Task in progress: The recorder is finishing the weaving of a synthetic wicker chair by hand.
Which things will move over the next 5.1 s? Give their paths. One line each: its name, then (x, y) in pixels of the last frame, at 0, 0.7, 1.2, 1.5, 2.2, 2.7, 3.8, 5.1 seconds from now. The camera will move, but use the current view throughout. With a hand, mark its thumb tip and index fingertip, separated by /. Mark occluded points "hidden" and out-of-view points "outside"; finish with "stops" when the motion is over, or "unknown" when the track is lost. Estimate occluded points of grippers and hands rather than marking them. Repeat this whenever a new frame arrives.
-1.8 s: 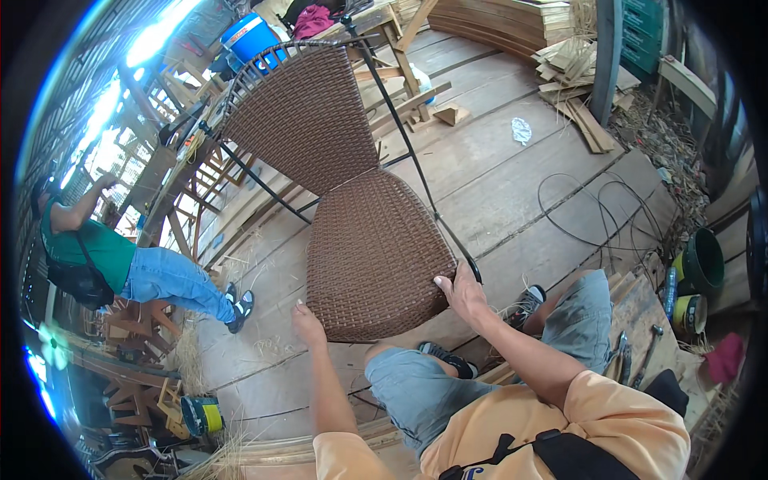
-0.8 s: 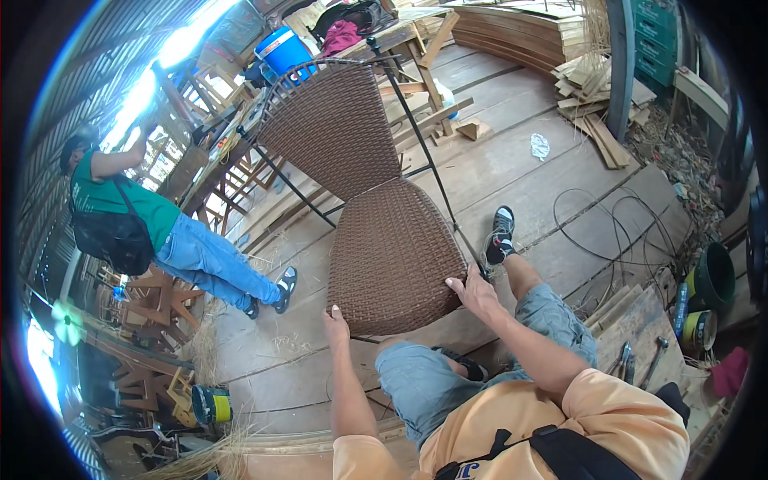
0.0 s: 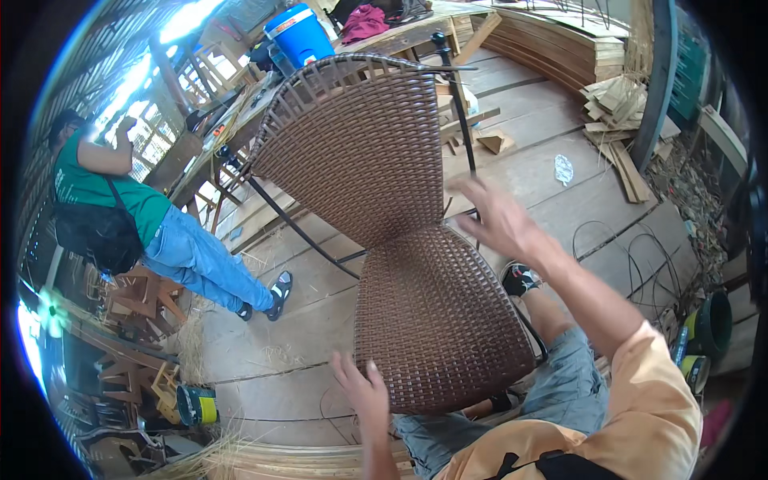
brown wicker chair with black metal frame: (396, 238) (417, 220) (409, 226) stops
left hand: (364, 367)/(344, 356) (316, 122)/(321, 95) (312, 124)/(317, 97) (324, 128)/(318, 99) (411, 79)/(406, 65) (419, 77)/(414, 71) (423, 80)/(411, 65) (434, 119)/(433, 81)
right hand: (457, 226)/(455, 189) (363, 96)/(357, 87) (475, 231)/(477, 206) (568, 339)/(576, 323) (568, 332)/(576, 322) stops

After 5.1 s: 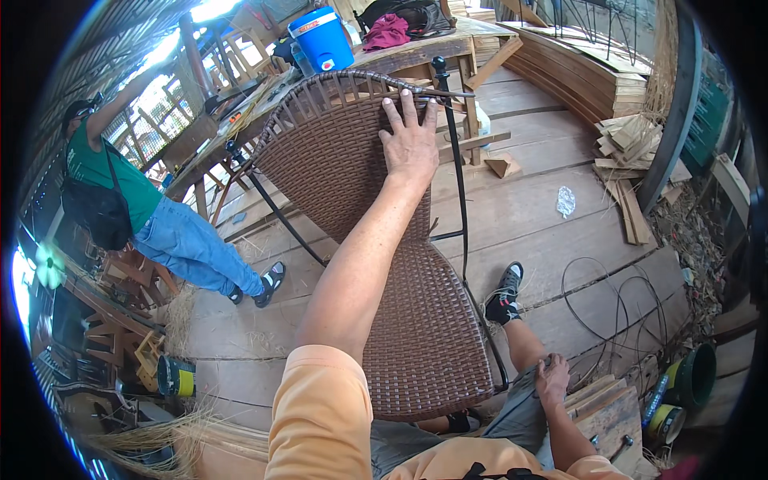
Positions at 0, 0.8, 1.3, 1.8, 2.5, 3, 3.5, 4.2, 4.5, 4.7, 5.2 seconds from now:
brown wicker chair with black metal frame: (394, 242) (395, 232) (394, 229) (397, 227) (393, 238) (370, 244) (375, 237) (385, 240) (384, 243) (381, 247) (398, 242)
left hand: (427, 141)/(430, 103) (413, 95)/(415, 91) (413, 95)/(417, 87) (420, 94)/(419, 87) (427, 95)/(424, 86) (278, 144)/(274, 127) (255, 169)/(256, 149) (251, 170)/(253, 151) (265, 175)/(258, 153) (316, 166)/(316, 138) (419, 134)/(412, 96)
right hand: (542, 363)/(551, 357) (474, 104)/(474, 93) (435, 90)/(433, 80) (426, 76)/(430, 84) (440, 82)/(448, 97) (488, 319)/(493, 303) (467, 348)/(490, 321) (460, 348)/(480, 329) stops

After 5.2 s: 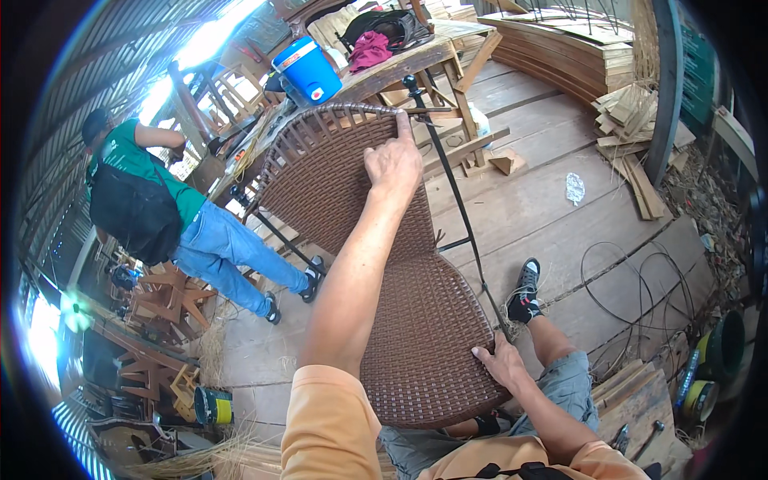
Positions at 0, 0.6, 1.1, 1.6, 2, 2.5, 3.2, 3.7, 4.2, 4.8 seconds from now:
brown wicker chair with black metal frame: (402, 258) (396, 263) (399, 261) (398, 262) (398, 262) (397, 269) stops
left hand: (406, 153)/(394, 118) (300, 225)/(266, 208) (289, 222)/(262, 204) (371, 296)/(362, 283) (363, 334)/(356, 338) (368, 348)/(366, 363) (378, 354)/(381, 363) (373, 355)/(375, 362) (371, 355)/(375, 361) (345, 294)/(331, 281)
right hand: (478, 349)/(493, 336) (483, 345)/(494, 336) (488, 346)/(498, 337) (487, 345)/(497, 337) (480, 349)/(495, 340) (494, 345)/(506, 335) (511, 338)/(520, 330) (507, 339)/(520, 331) (500, 342)/(511, 338) (502, 340)/(517, 340)

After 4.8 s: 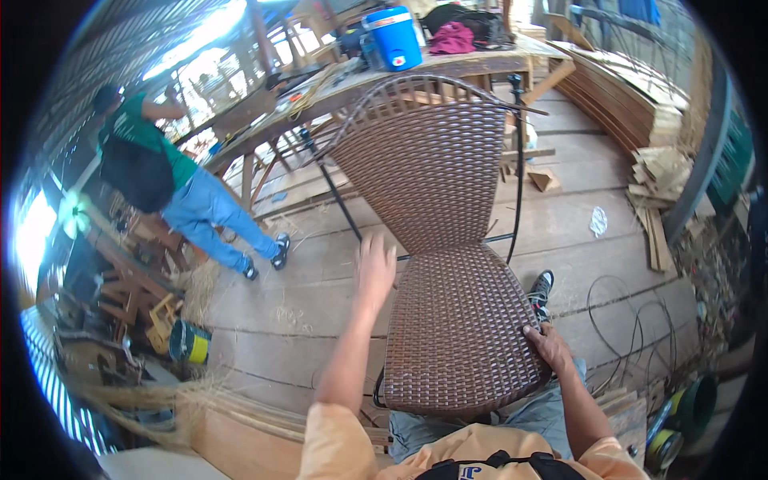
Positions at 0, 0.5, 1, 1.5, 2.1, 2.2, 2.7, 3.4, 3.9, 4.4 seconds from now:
left hand: (394, 251)/(382, 235) (378, 138)/(374, 122) (390, 166)/(372, 144) (337, 150)/(345, 145) (342, 154)/(347, 148) (342, 156)/(347, 151) (344, 160)/(351, 157) (336, 164)/(341, 164) (331, 162)/(339, 166) (330, 158)/(336, 166)

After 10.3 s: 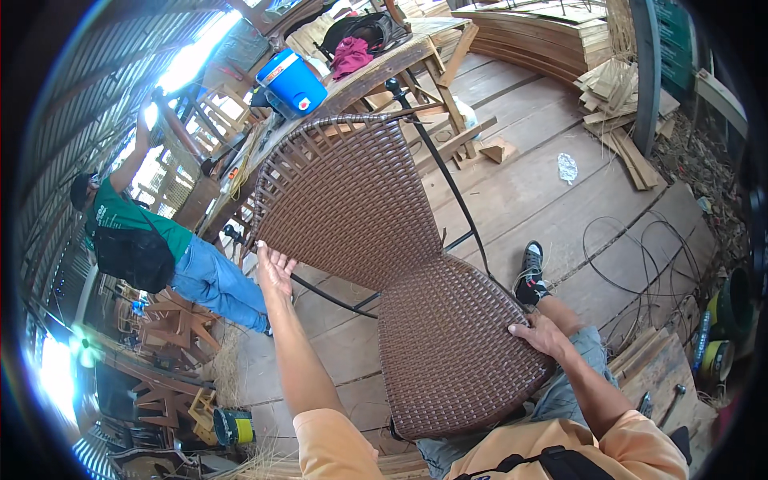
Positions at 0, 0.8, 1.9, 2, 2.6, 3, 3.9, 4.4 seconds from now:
left hand: (261, 241)/(273, 240) (263, 239)/(275, 241) (356, 356)/(365, 361) (378, 391)/(381, 391) (406, 403)/(402, 402) (405, 401)/(404, 404) (396, 407)/(401, 411) (394, 409)/(398, 412)
right hand: (512, 328)/(518, 323) (515, 327)/(522, 322) (518, 321)/(526, 317) (518, 321)/(526, 316) (535, 325)/(539, 309) (541, 334)/(545, 312) (536, 344)/(545, 328) (532, 347)/(542, 331)

